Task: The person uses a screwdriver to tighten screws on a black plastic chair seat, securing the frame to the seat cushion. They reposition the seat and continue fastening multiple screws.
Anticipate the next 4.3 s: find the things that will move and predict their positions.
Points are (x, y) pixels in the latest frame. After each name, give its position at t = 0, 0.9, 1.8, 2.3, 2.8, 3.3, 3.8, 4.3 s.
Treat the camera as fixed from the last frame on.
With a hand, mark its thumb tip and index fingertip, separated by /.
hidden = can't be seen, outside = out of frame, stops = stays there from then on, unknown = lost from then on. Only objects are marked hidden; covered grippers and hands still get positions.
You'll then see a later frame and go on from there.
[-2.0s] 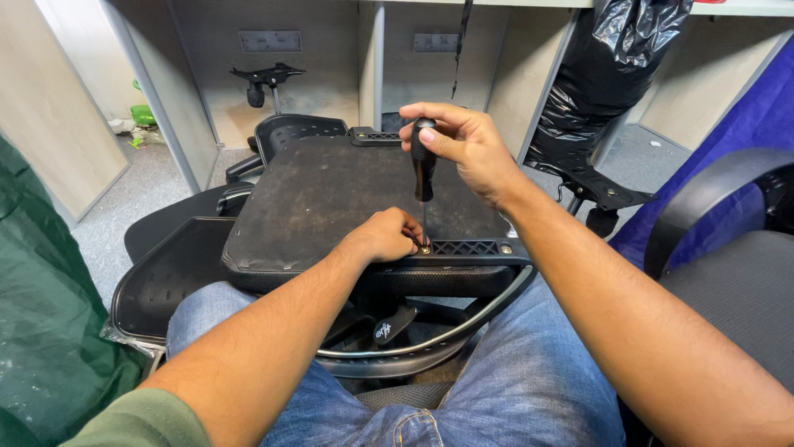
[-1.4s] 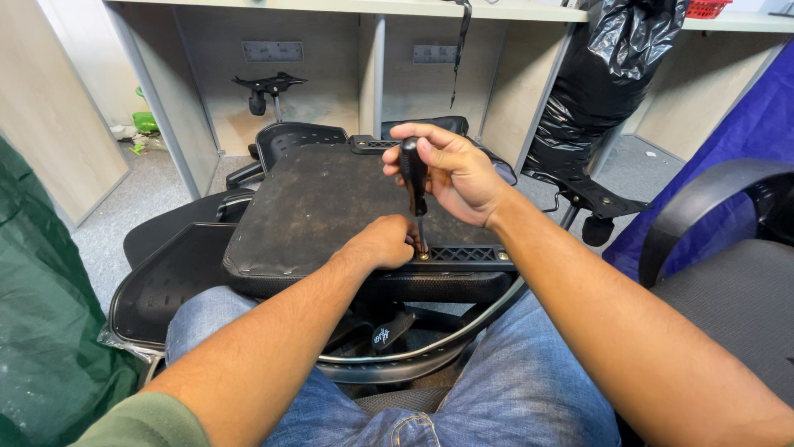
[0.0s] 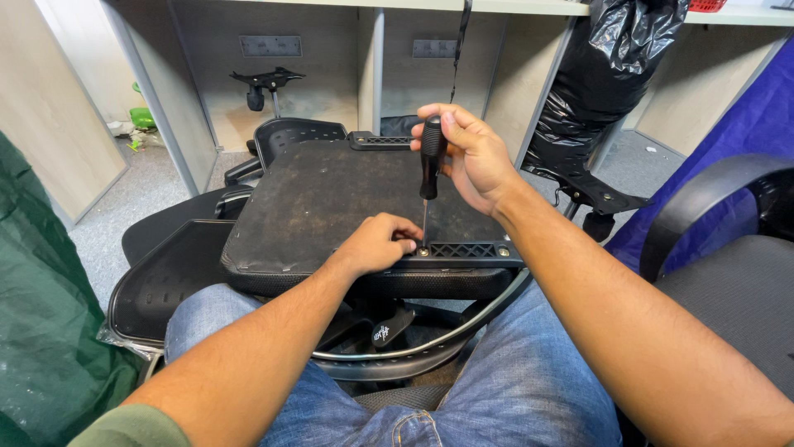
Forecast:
black-handled screwdriver: (429, 178) (429, 181) (430, 177) (431, 177) (438, 180) (488, 159) (537, 168) (533, 182)
left hand: (412, 245)/(420, 237) (431, 191)/(434, 173) (438, 193)/(426, 170) (434, 194)/(423, 177) (441, 205)/(427, 184) (401, 273)/(401, 233) (416, 272)/(414, 242) (481, 302)/(486, 247)
right hand: (446, 114)/(423, 116) (432, 119)/(412, 115) (419, 123)/(413, 106) (418, 130)/(416, 107) (429, 131)/(431, 103) (503, 95)/(513, 78) (547, 103)/(555, 91) (550, 114)/(549, 108)

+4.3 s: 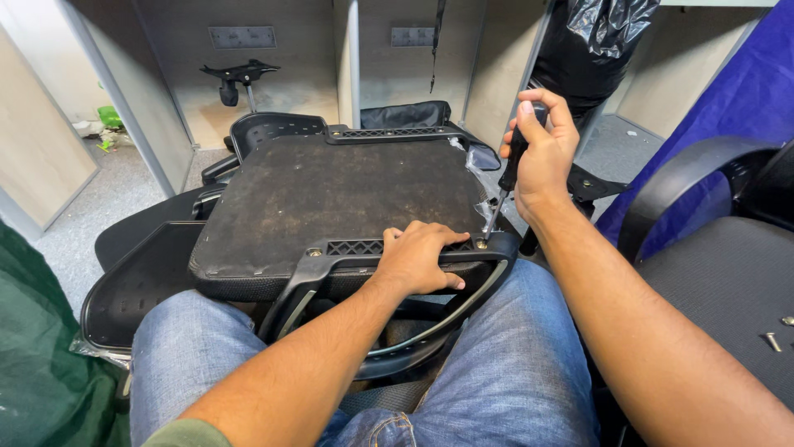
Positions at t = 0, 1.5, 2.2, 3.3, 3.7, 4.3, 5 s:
left hand: (462, 294)/(467, 239) (501, 202)/(503, 180) (505, 198)/(493, 185) (511, 196)/(495, 175) (501, 208)/(509, 180) (507, 186)/(500, 165) (504, 173)/(507, 159)
right hand: (524, 102)/(523, 96) (537, 110)/(519, 122) (494, 123)/(515, 115) (493, 140)/(507, 114) (521, 152)/(510, 117) (511, 121)/(503, 113) (541, 107)/(517, 105)

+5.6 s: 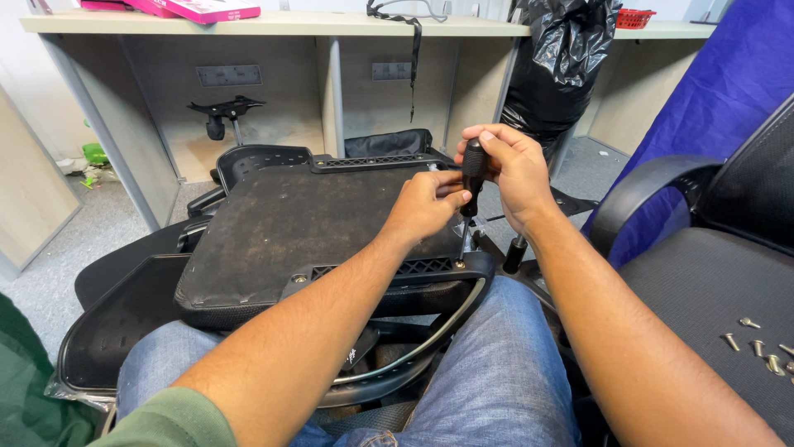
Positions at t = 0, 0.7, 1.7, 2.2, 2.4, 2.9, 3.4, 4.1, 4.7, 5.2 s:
left hand: (468, 196)/(466, 175) (472, 197)/(468, 183) (462, 191)/(452, 191) (461, 202)/(467, 183) (471, 204)/(467, 181) (468, 211)/(477, 185) (464, 204)/(479, 191) (467, 198)/(479, 181) (476, 206)/(464, 188) (471, 188)/(476, 164)
right hand: (483, 134)/(466, 133) (478, 138)/(467, 129) (443, 149)/(463, 134) (462, 151)/(449, 134) (471, 147)/(455, 132) (472, 148)/(468, 121) (476, 148)/(471, 133) (480, 153)/(472, 140) (473, 148)/(484, 133) (497, 136)/(485, 130)

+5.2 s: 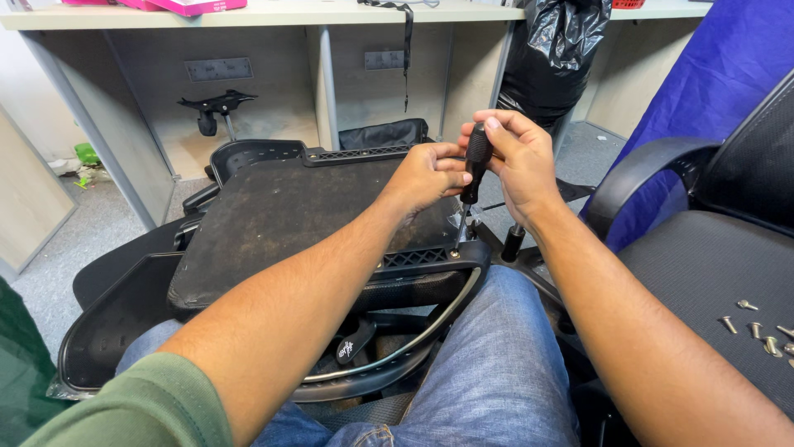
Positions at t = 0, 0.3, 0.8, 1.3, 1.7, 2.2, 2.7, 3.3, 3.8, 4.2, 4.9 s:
left hand: (465, 178)/(470, 153) (474, 180)/(469, 157) (476, 185)/(481, 170) (473, 193)/(476, 170) (474, 191)/(467, 174) (463, 181)/(473, 161) (472, 191)/(460, 166) (474, 187)/(462, 144) (474, 195)/(485, 174) (481, 205)/(453, 186) (472, 194)/(461, 178)
right hand: (490, 123)/(478, 118) (475, 134)/(477, 117) (495, 125)/(478, 118) (480, 133)/(471, 115) (469, 132)/(463, 114) (473, 133)/(459, 118) (465, 133)/(466, 116) (465, 136)/(466, 119) (491, 133)/(476, 114) (465, 144)/(464, 122) (469, 142)/(468, 115)

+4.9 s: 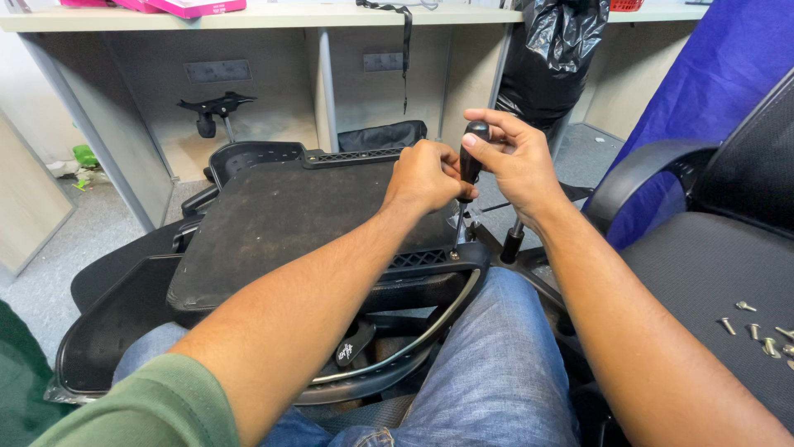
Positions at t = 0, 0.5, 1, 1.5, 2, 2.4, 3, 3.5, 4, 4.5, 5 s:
left hand: (471, 195)/(460, 179) (475, 204)/(480, 193) (476, 203)/(463, 188) (474, 202)/(460, 183) (468, 190)/(478, 162) (469, 192)/(457, 174) (466, 196)/(451, 179) (466, 195)/(472, 178) (474, 198)/(447, 188) (470, 189)/(463, 171) (469, 204)/(467, 181)
right hand: (468, 143)/(467, 116) (476, 152)/(460, 126) (465, 145)/(458, 115) (466, 146)/(467, 124) (478, 140)/(467, 119) (453, 141)/(454, 119) (441, 146)/(452, 121) (477, 135)/(458, 121) (460, 136)/(460, 117) (497, 114)/(468, 118) (483, 115)/(457, 116)

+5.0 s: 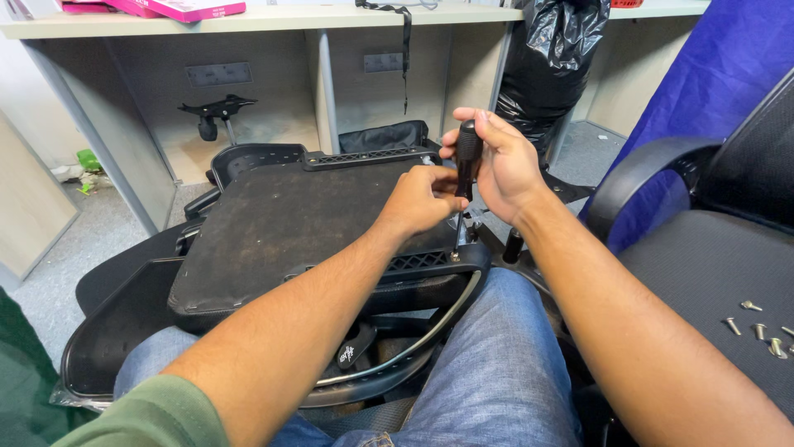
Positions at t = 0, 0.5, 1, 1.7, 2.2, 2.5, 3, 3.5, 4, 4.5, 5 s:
left hand: (468, 203)/(466, 180) (474, 200)/(454, 175) (474, 189)/(465, 166) (476, 185)/(461, 161) (471, 182)/(460, 154) (474, 184)/(464, 153) (483, 188)/(476, 171) (477, 192)/(469, 169) (469, 199)/(464, 176) (468, 199)/(479, 176) (473, 202)/(477, 182)
right hand: (481, 113)/(455, 114) (475, 121)/(464, 108) (473, 117)/(463, 113) (464, 135)/(481, 120) (476, 121)/(469, 114) (471, 123)/(467, 116) (463, 136)/(467, 118) (467, 142)/(477, 121) (458, 142)/(470, 113) (468, 132)/(464, 107) (468, 136)/(461, 111)

